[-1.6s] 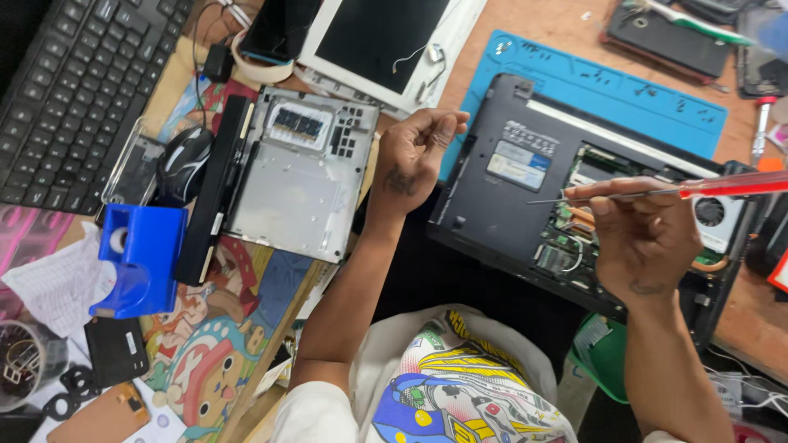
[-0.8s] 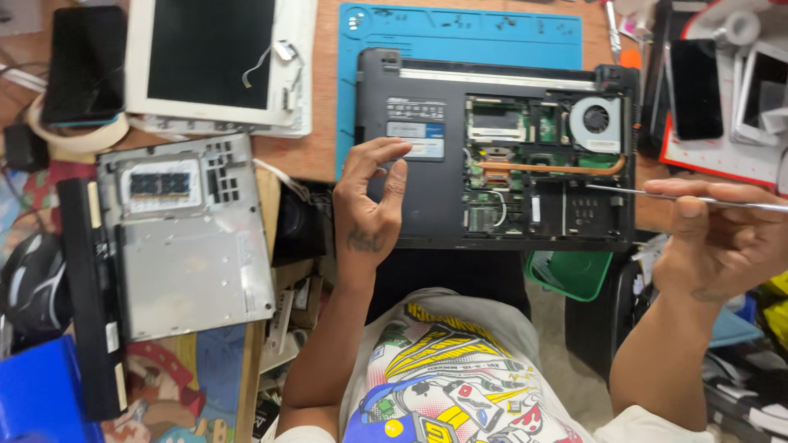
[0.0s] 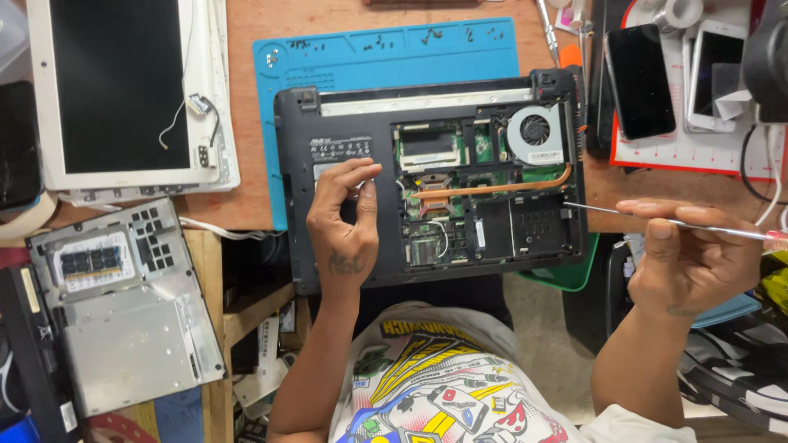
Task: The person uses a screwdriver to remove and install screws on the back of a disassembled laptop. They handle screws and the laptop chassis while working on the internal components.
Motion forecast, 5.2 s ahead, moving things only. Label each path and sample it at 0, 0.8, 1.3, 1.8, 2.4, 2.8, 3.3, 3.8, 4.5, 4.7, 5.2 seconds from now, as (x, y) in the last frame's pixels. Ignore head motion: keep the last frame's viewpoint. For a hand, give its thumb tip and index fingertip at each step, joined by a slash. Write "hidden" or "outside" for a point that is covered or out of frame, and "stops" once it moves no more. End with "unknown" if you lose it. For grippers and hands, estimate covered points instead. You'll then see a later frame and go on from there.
long screwdriver with translucent red handle: (702, 226) (775, 199) (774, 197) (756, 226) (747, 190) (725, 155) (668, 104) (612, 82) (596, 110) (594, 125) (585, 142)
left hand: (369, 182)/(378, 167) (372, 177)/(380, 165) (376, 176)/(380, 163) (375, 177)/(380, 164) (376, 177)/(380, 164) (373, 175)/(378, 163) (282, 203)/(272, 189) (301, 192)/(280, 185) (296, 187)/(280, 177) (297, 188)/(280, 178) (302, 197)/(282, 184)
right hand: (660, 220)/(684, 210) (685, 192)/(703, 187) (680, 201)/(695, 198) (659, 227)/(683, 222) (662, 184)/(681, 176) (646, 157)/(657, 146) (640, 139)/(629, 132) (585, 119)/(582, 111) (597, 152)/(599, 123) (596, 165)/(595, 139) (587, 178)/(594, 153)

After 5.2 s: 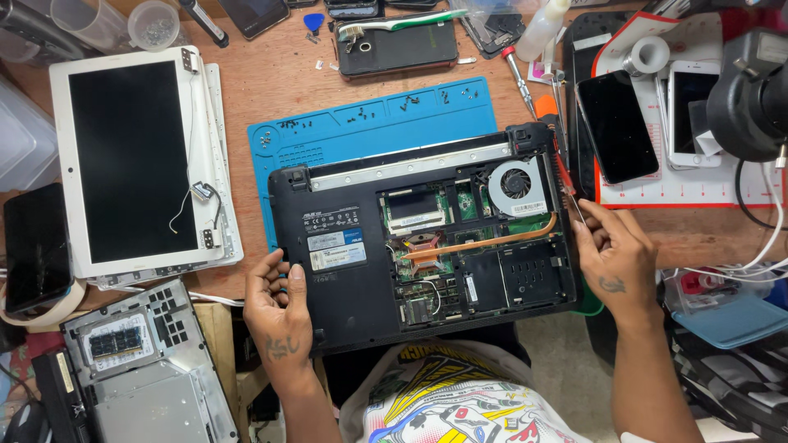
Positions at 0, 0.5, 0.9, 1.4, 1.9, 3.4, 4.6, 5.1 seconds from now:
left hand: (300, 266)/(282, 252) (301, 271)/(280, 256) (305, 276)/(284, 258) (308, 293)/(285, 274) (348, 294)/(344, 279) (306, 322)/(302, 308) (299, 329)/(299, 313) (302, 330)/(305, 317)
right hand: (579, 224)/(583, 200) (581, 224)/(585, 207) (545, 292)/(557, 279) (489, 341)/(500, 312) (490, 339)/(500, 315) (499, 339)/(509, 313) (482, 306)/(489, 277) (474, 292)/(474, 248)

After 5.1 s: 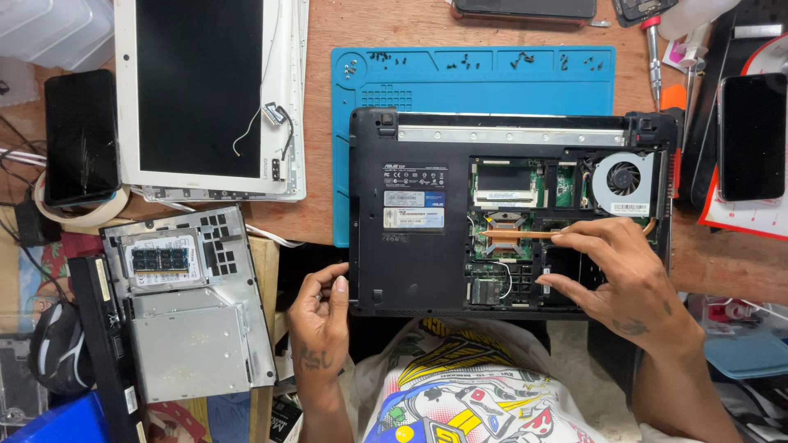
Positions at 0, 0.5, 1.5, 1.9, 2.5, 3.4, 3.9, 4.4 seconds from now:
small silver precision screwdriver with red cap: (655, 62) (655, 62) (655, 62) (650, 45) (574, 223) (500, 255) (490, 256) (486, 260)
left hand: (343, 280)/(346, 267) (345, 271)/(338, 255) (409, 230)/(416, 214) (406, 232)/(412, 217) (412, 228)/(421, 215) stops
right hand: (543, 281)/(559, 235) (601, 235)/(619, 213) (731, 111)/(736, 100) (640, 64)/(664, 44) (561, 220)/(580, 202) (486, 260)/(506, 239) (475, 259)/(498, 241) (478, 265)/(490, 249)

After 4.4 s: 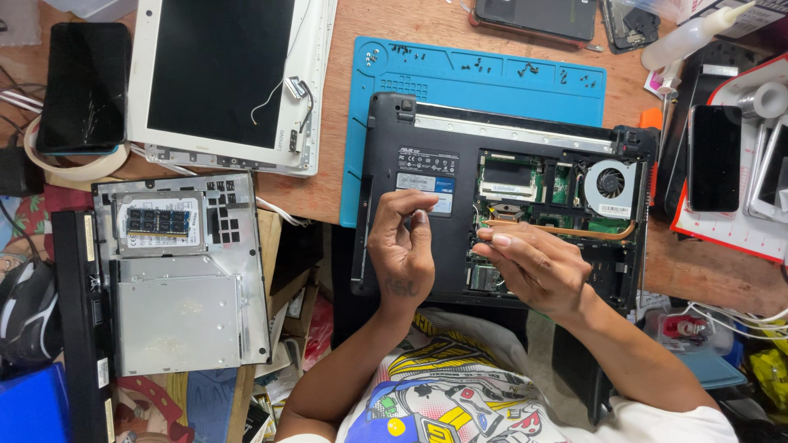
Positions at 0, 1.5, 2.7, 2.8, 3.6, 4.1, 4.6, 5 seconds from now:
small silver precision screwdriver with red cap: (492, 242) (496, 248) (504, 242) (503, 243) (501, 249) (499, 260) stops
left hand: (420, 215)/(434, 200) (443, 218)/(460, 203) stops
right hand: (480, 252)/(498, 231) (475, 258)/(495, 245) (487, 250)/(505, 236) (483, 254)/(499, 241) (480, 259)/(497, 247) (486, 261)/(499, 251) (476, 271)/(493, 262) (478, 261)/(502, 247)

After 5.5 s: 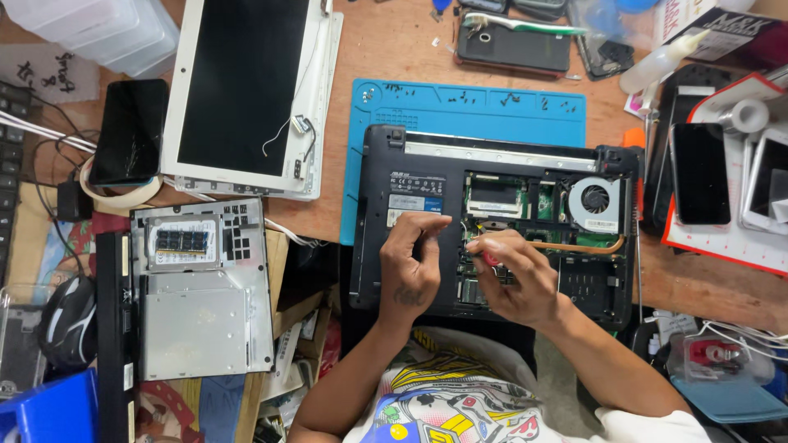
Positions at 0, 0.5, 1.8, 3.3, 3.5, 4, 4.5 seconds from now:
small silver precision screwdriver with red cap: (481, 255) (507, 240) (489, 250) (581, 260) (583, 257) (589, 254) (591, 253)
left hand: (429, 234)/(445, 221) (434, 233)/(448, 220) (433, 235)/(448, 220) (514, 126)/(507, 130) (518, 101)/(518, 106) (501, 97)/(522, 85) (523, 99)/(523, 100)
right hand: (477, 257)/(487, 240) (499, 248)/(528, 216) (484, 254)/(501, 233) (582, 260)/(635, 238) (581, 259)/(637, 235) (582, 255)/(636, 233) (581, 255)/(633, 231)

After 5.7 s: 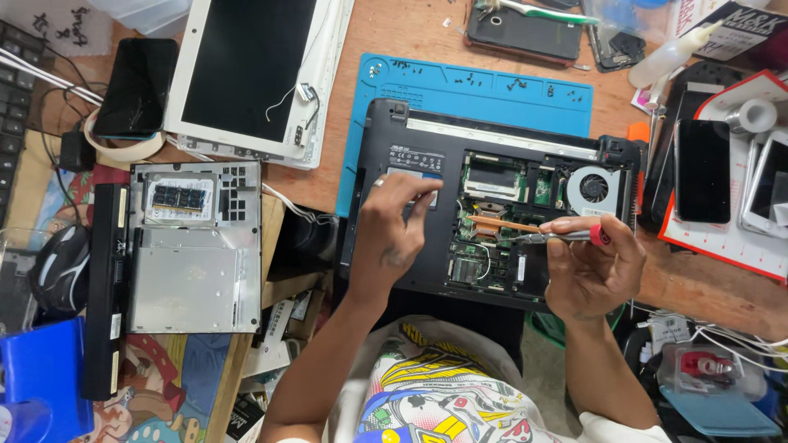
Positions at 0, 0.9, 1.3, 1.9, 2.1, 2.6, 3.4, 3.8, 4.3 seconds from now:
small silver precision screwdriver with red cap: (557, 236) (677, 213) (667, 228) (644, 231) (645, 231) (668, 256) (551, 247) stops
left hand: (428, 194)/(434, 180) (357, 214)/(358, 207) (353, 206)/(357, 209) (357, 209)/(360, 205) (360, 211)/(360, 203) (415, 215)/(418, 203) stops
right hand: (562, 241)/(616, 214) (670, 220)/(705, 198) (662, 239)/(685, 222) (637, 242)/(660, 223) (638, 240)/(663, 220) (673, 260)/(734, 247) (541, 249)/(569, 236) (535, 244)/(562, 229) (537, 248)/(559, 235)

